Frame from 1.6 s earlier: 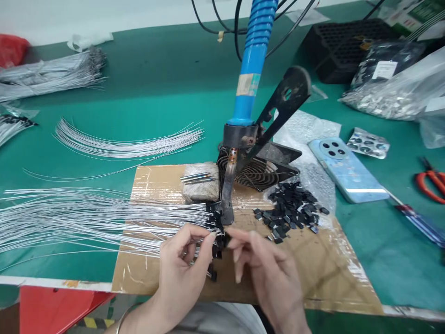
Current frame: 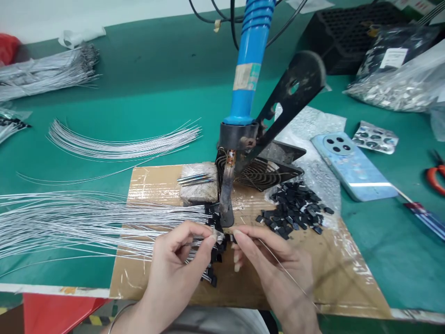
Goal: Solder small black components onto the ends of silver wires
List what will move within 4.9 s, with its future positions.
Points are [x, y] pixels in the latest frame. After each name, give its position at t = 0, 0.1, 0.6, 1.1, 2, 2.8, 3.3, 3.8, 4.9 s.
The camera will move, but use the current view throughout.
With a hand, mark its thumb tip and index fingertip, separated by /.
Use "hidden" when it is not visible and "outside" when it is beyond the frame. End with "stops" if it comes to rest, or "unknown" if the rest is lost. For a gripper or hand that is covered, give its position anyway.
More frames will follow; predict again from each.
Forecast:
thin solder wire: [282, 265] [281, 265] [274, 265] [277, 274] [273, 262] [272, 260] [271, 262] stops
pair of silver wires: [127, 233] [127, 233] [130, 232] [132, 232] [129, 217] stops
small black component: [232, 238] [231, 238] [228, 240] [229, 238] [226, 219] stops
left hand: [211, 237]/[215, 246] [212, 237]/[217, 248] [216, 238]/[222, 252] [217, 237]/[219, 248] [213, 218]/[215, 225] stops
right hand: [232, 232]/[233, 232] [231, 232]/[232, 232] [228, 234]/[225, 234] [244, 231]/[228, 227] [239, 233]/[248, 245] [237, 232]/[247, 244] [237, 232]/[246, 246] [237, 235]/[246, 246] [236, 236]/[245, 247]

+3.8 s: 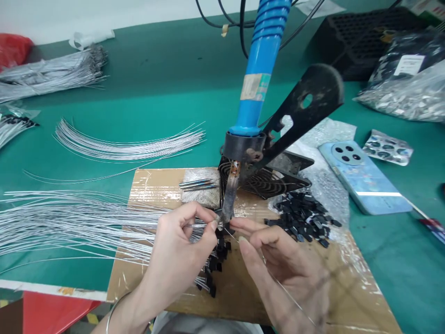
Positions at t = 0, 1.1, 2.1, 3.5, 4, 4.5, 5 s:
thin solder wire: [274, 278] [273, 279] [270, 281] [267, 283] stops
right hand: [238, 245]/[247, 257] [238, 246]/[247, 258] [238, 244]/[243, 255] [237, 245]/[241, 255] [237, 245]/[239, 254] stops

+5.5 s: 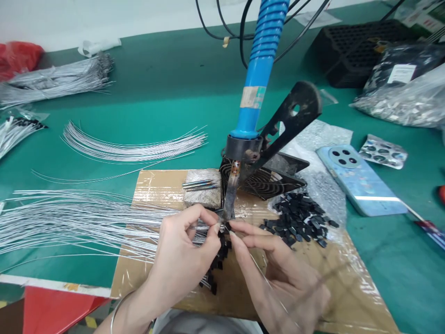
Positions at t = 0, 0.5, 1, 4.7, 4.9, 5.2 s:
thin solder wire: [264, 277] [265, 278] [265, 278] hidden hidden [261, 293]
pair of silver wires: hidden hidden hidden [95, 236] [98, 233] [122, 232]
left hand: [213, 227]/[217, 235] [213, 226]/[218, 234] [214, 228]/[217, 235] [141, 235]/[139, 235] [154, 245]/[150, 248] [177, 255]/[172, 261]

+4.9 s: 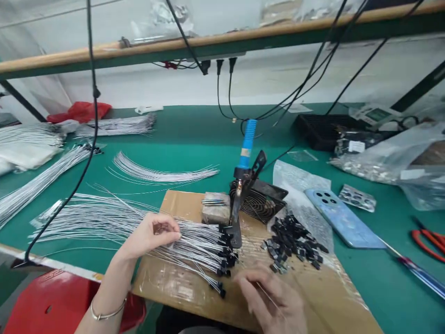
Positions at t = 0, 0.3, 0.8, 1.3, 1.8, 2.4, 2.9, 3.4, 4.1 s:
thin solder wire: hidden [264, 286] [265, 280] [262, 275] [268, 275] [269, 271] [283, 270] [269, 270] [274, 271]
pair of silver wires: [148, 219] [161, 223] [163, 221] [167, 232] [171, 235] [171, 236] [170, 232] [171, 233] [169, 237]
left hand: [183, 236]/[178, 241] [198, 249]/[193, 255] [203, 247]/[198, 256] [229, 262]/[226, 271] [231, 253]/[228, 262] [231, 258]/[228, 268] [222, 245]/[217, 256] [226, 252]/[223, 263] [226, 255]/[222, 266]

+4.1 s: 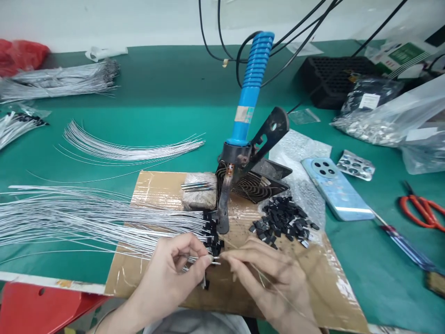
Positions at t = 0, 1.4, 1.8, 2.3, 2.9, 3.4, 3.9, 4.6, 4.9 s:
thin solder wire: [264, 277] [252, 273] [250, 265] [248, 265] [248, 267] [248, 268] [249, 271] [249, 257] [251, 275]
left hand: [207, 254]/[203, 265] [209, 252]/[206, 267] [209, 255]/[206, 269] [207, 253]/[206, 267] [208, 250]/[206, 264] [207, 246]/[202, 260] stops
right hand: [233, 259]/[224, 259] [221, 256]/[212, 257] [222, 257]/[216, 264] [221, 255]/[214, 261] [220, 252]/[211, 258] [216, 252]/[211, 254] [219, 251]/[213, 257] [233, 243]/[225, 240] [225, 248]/[214, 247]

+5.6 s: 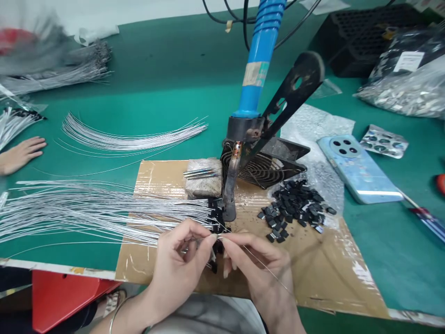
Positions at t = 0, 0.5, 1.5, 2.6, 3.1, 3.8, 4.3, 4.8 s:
thin solder wire: [259, 262] [260, 259] [259, 257] [266, 257] [307, 283] [302, 249] [279, 250] [268, 251]
small black component: hidden hidden hidden hidden [271, 235] [265, 228] [239, 227] [227, 227]
left hand: [213, 235]/[212, 247] [214, 239]/[213, 249] [213, 240]/[214, 247] [212, 236]/[212, 243] [213, 233]/[215, 238] [211, 229]/[212, 238] [213, 227]/[215, 235] [219, 226]/[221, 237]
right hand: [222, 241]/[220, 239] [227, 243]/[224, 246] [229, 240]/[222, 242] [270, 238]/[236, 237] [275, 242]/[272, 236] [266, 231]/[269, 225] [241, 223]/[239, 221] [230, 223]/[227, 223]

